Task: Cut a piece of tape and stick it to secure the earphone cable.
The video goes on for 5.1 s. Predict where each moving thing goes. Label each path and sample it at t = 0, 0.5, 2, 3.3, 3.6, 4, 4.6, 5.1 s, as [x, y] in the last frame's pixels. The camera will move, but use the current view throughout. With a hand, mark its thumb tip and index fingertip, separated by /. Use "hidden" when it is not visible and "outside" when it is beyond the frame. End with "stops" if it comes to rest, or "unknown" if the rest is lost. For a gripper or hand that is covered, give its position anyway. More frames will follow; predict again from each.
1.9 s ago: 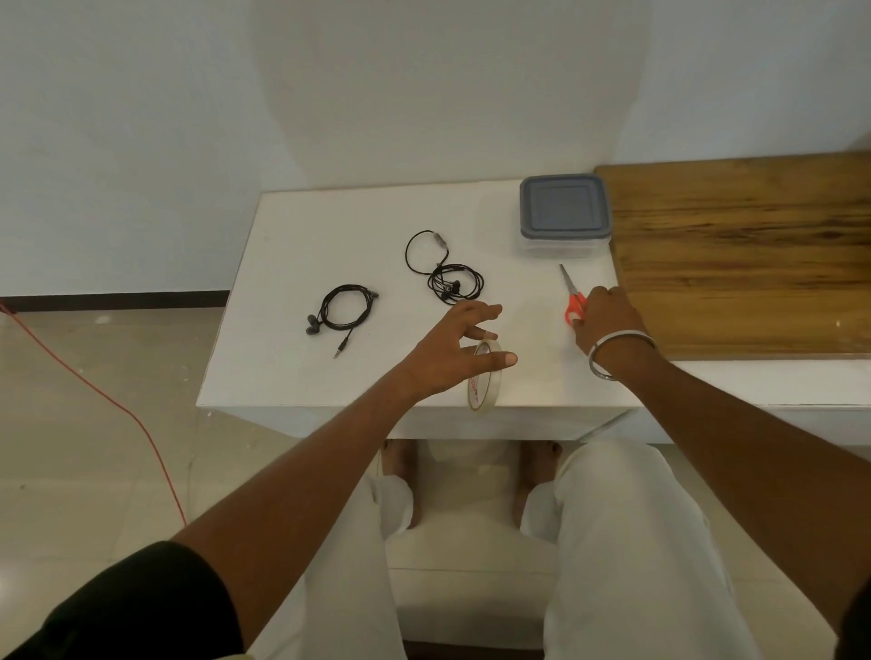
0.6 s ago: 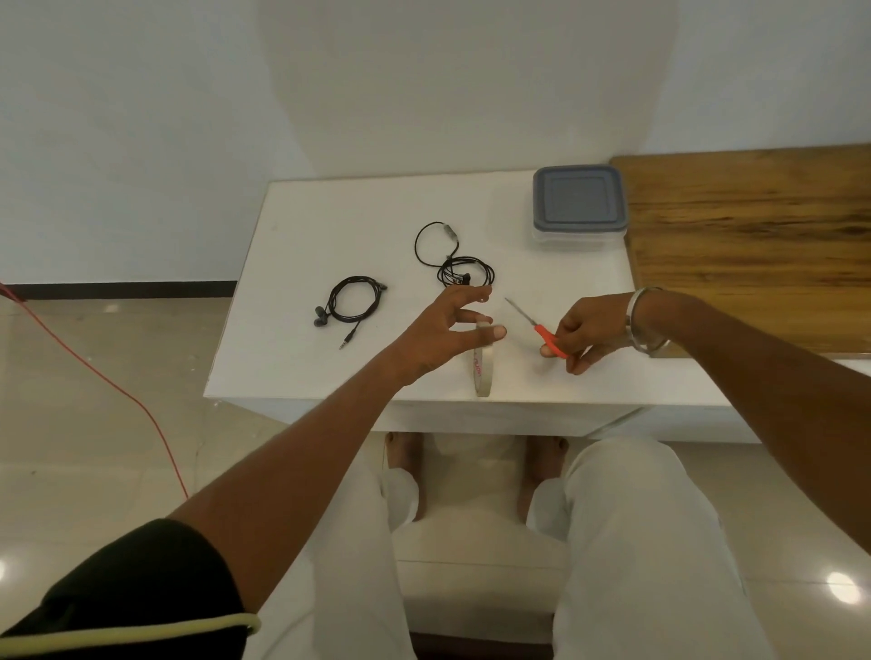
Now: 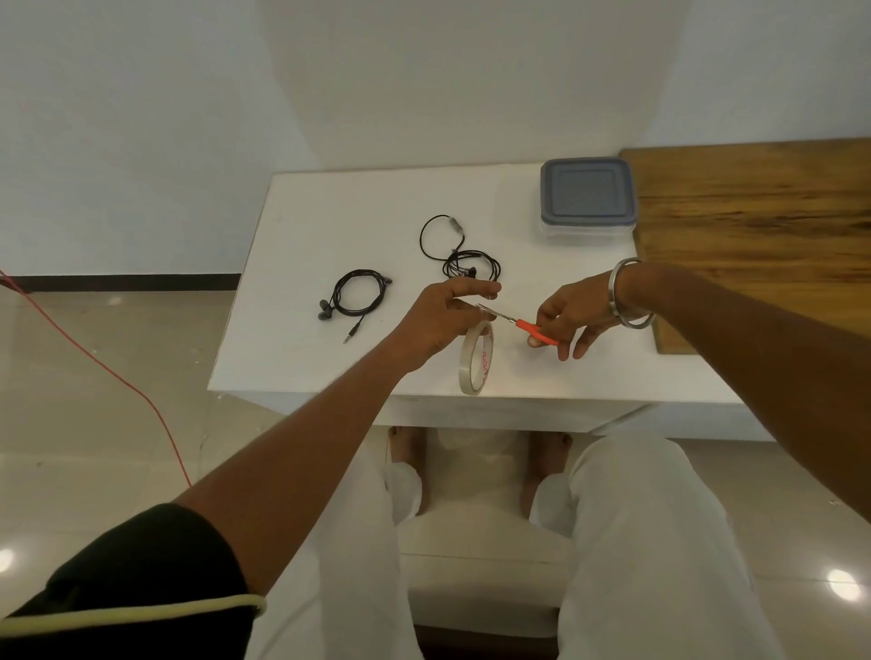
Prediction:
orange-handled scissors: [524, 327] [522, 322] hidden [571, 310] stops
roll of clear tape: [476, 358] [476, 360] [521, 339] [557, 345] [570, 358] [544, 363] stops
left hand: [480, 320]/[497, 293] [484, 326]/[500, 288] [511, 302]/[498, 267] [539, 331]/[525, 294] [546, 325]/[479, 280] [495, 324]/[487, 278] [444, 321]/[440, 260] [418, 304]/[411, 257]
right hand: [531, 344]/[542, 346] [528, 336]/[541, 341] [514, 331]/[529, 325] [539, 339]/[543, 343] [548, 334]/[558, 345] [566, 291]/[563, 302] [470, 269]/[461, 278] [428, 279]/[425, 283]

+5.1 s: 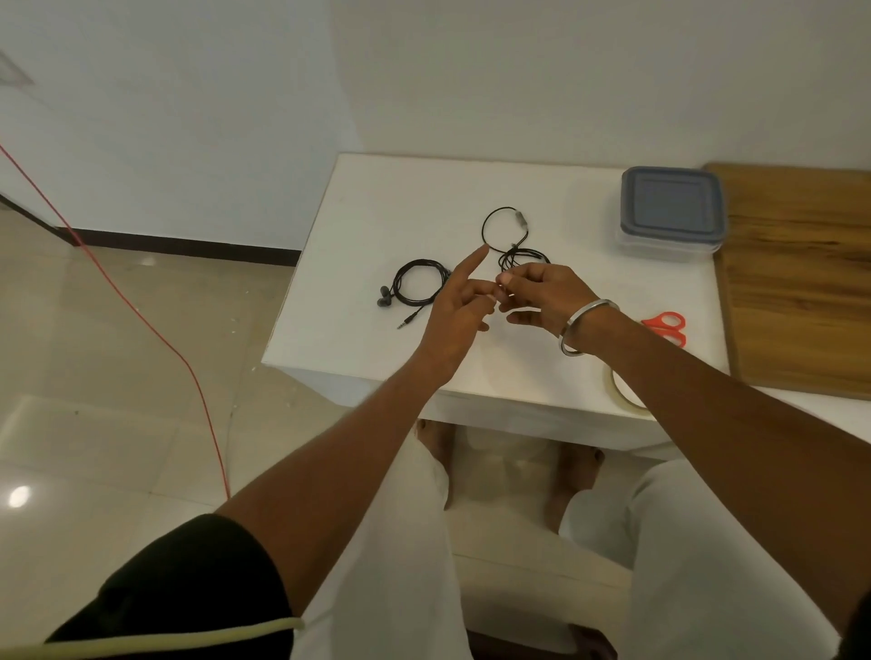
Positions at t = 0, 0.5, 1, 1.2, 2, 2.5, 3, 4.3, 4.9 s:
coiled black earphones: [419, 283] [419, 283] [419, 283] [430, 276] [441, 280] [447, 279] [451, 268] [494, 289] [484, 315]
left hand: [488, 301]/[486, 252] [485, 295]/[486, 271] [435, 292]/[428, 280] [453, 289]/[428, 280] [451, 292]/[458, 298] [462, 298]/[466, 283] [463, 293]/[477, 292] [481, 292]/[481, 318] [477, 311]/[490, 315]
right hand: [501, 277]/[497, 281] [494, 279]/[491, 283] [505, 277]/[505, 281] [507, 274]/[507, 279] [498, 259]/[494, 267] [486, 269]/[482, 272] [508, 244]/[502, 249] [536, 217]/[527, 220] [503, 226]/[500, 233]

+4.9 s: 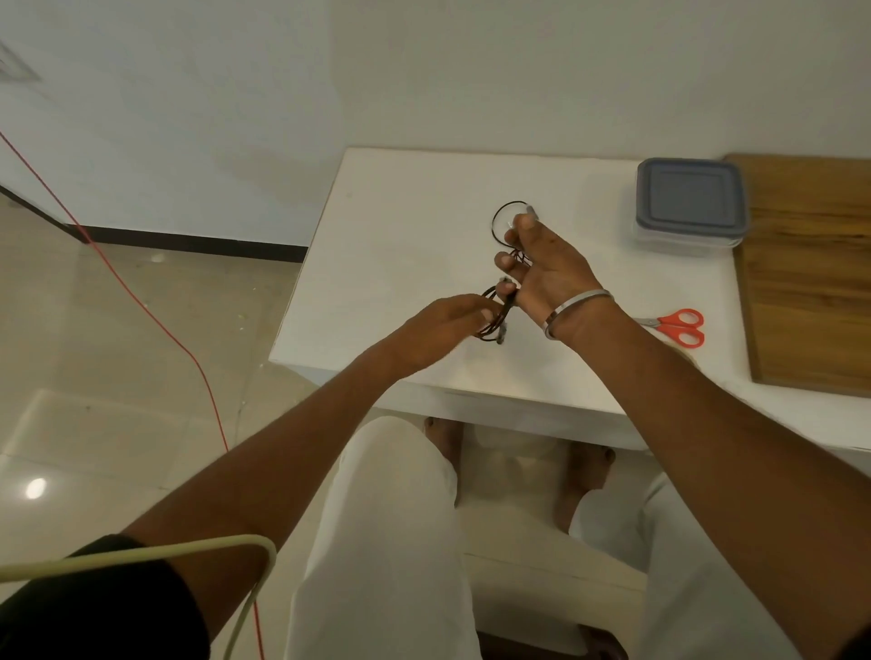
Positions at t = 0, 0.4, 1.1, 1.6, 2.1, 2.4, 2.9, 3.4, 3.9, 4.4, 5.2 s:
coiled black earphones: [495, 313] [491, 325] [493, 322] [489, 294] [491, 294] [489, 291] [492, 295] [485, 290] [489, 291] [485, 290] [476, 298]
left hand: [488, 308]/[501, 312] [508, 301]/[516, 302] [490, 313]/[501, 308] [494, 292]/[495, 278] [477, 279]/[500, 278] [478, 283]/[494, 274] [484, 286]/[499, 274] [477, 279]/[489, 267] [484, 280]/[498, 266] [482, 292]/[488, 299] [456, 311]/[467, 318]
right hand: [515, 220]/[512, 228] [491, 236]/[486, 241] [506, 247]/[502, 257] [501, 264]/[499, 272] [502, 268]/[498, 274] [498, 273]/[497, 280] [494, 286]/[515, 302] [492, 271]/[491, 276] [490, 286]/[485, 297] [494, 290]/[494, 293] [496, 301]/[497, 299]

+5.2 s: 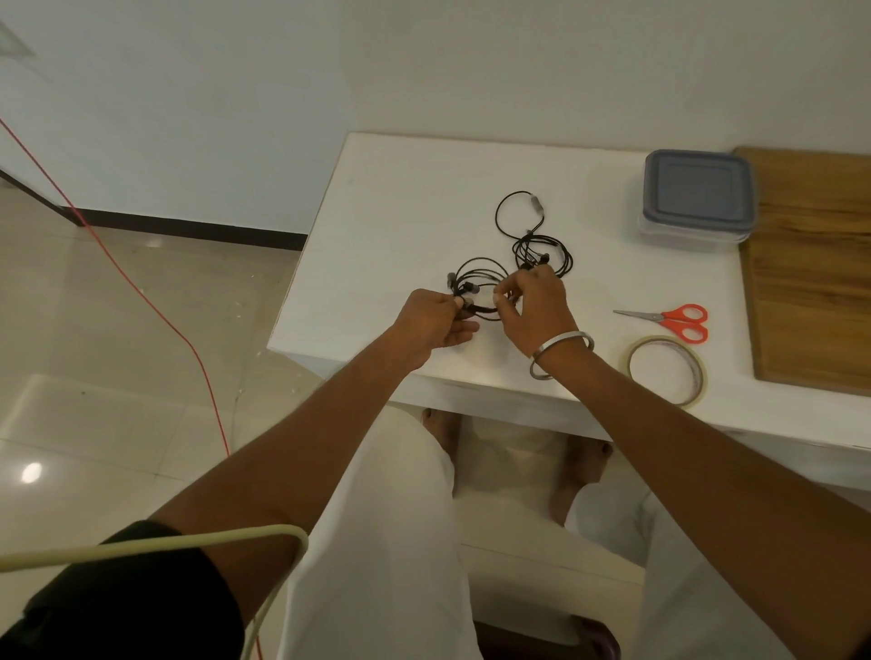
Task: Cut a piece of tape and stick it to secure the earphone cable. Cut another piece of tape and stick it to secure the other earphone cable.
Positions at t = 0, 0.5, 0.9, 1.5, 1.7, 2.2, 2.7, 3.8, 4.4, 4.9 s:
roll of clear tape: [663, 372] [663, 372] [663, 372] [663, 372] [663, 372] [663, 372] [663, 372] [685, 372] [665, 351] [649, 346]
coiled black earphones: [480, 288] [450, 324] [433, 309] [439, 302] stops
black earphones with grey remote: [536, 245] [536, 245] [536, 245] [536, 245] [550, 234] [560, 236] [570, 247] [569, 254] [557, 244] [557, 244]
left hand: [459, 302]/[470, 310] [420, 313]/[435, 298] [415, 291]/[426, 279] [474, 240]/[478, 215] [500, 214]/[491, 199] [539, 213]/[547, 212] [555, 286]/[549, 268] [543, 250]/[558, 217] [619, 326]/[619, 328] [596, 306]/[602, 303]
right hand: [500, 292]/[501, 291] [472, 320]/[477, 282] [460, 303]/[464, 278] [562, 249]/[561, 242] [559, 245]/[566, 235] [559, 245]/[565, 237] [622, 257]/[605, 240] [660, 353]/[652, 330] [644, 315]/[634, 307] [625, 311]/[619, 299]

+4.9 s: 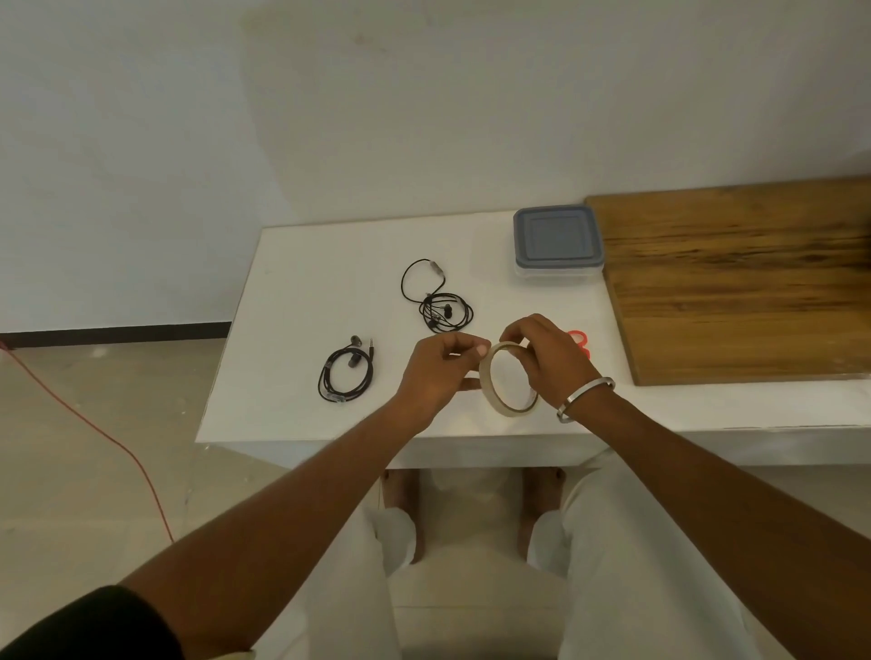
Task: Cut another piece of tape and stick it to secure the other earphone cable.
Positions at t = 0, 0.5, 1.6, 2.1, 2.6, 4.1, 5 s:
orange-handled scissors: [576, 343] [576, 343] [576, 343] [576, 343] [576, 343] [548, 348] [500, 343]
roll of clear tape: [509, 378] [502, 385] [459, 366] [454, 368] [460, 371] [451, 378] [454, 385]
left hand: [480, 349]/[486, 346] [468, 344]/[470, 347] [442, 324]/[448, 325] [446, 317]/[442, 315] [447, 337]/[456, 321] [458, 348]/[447, 306] [459, 350]/[452, 310]
right hand: [510, 348]/[504, 338] [500, 362]/[487, 345] [454, 369]/[450, 373] [468, 377]/[460, 379] [477, 377]/[471, 380] [556, 353]/[567, 338] [515, 353]/[513, 343]

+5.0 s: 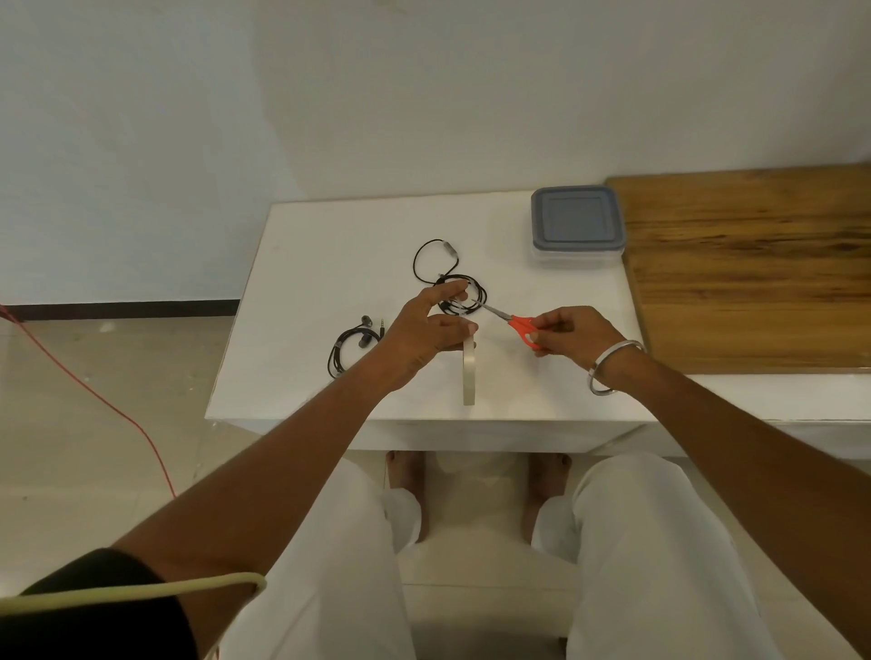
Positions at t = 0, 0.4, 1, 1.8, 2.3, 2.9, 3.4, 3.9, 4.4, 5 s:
orange-handled scissors: [519, 325] [515, 355] [511, 361] [507, 356] [551, 332] [530, 324] stops
roll of clear tape: [468, 367] [464, 372] [454, 388] [458, 390] [457, 384] [476, 366] [517, 367] [541, 383] [548, 386] [541, 385]
left hand: [474, 332]/[467, 291] [476, 339]/[472, 290] [475, 355]/[485, 299] [478, 361]/[489, 303] [476, 355]/[477, 296] [475, 325]/[458, 273] [495, 338]/[479, 298] [502, 362]/[505, 320] [514, 364]/[487, 312] [506, 355]/[468, 305]
right hand: [530, 337]/[529, 327] [524, 369]/[524, 372] [511, 381]/[533, 383] [510, 374]/[532, 367] [558, 343]/[590, 342] [455, 365]/[477, 339] [514, 350]/[513, 346] [542, 359]/[541, 359] [545, 357]/[541, 352] [516, 325]/[512, 322]

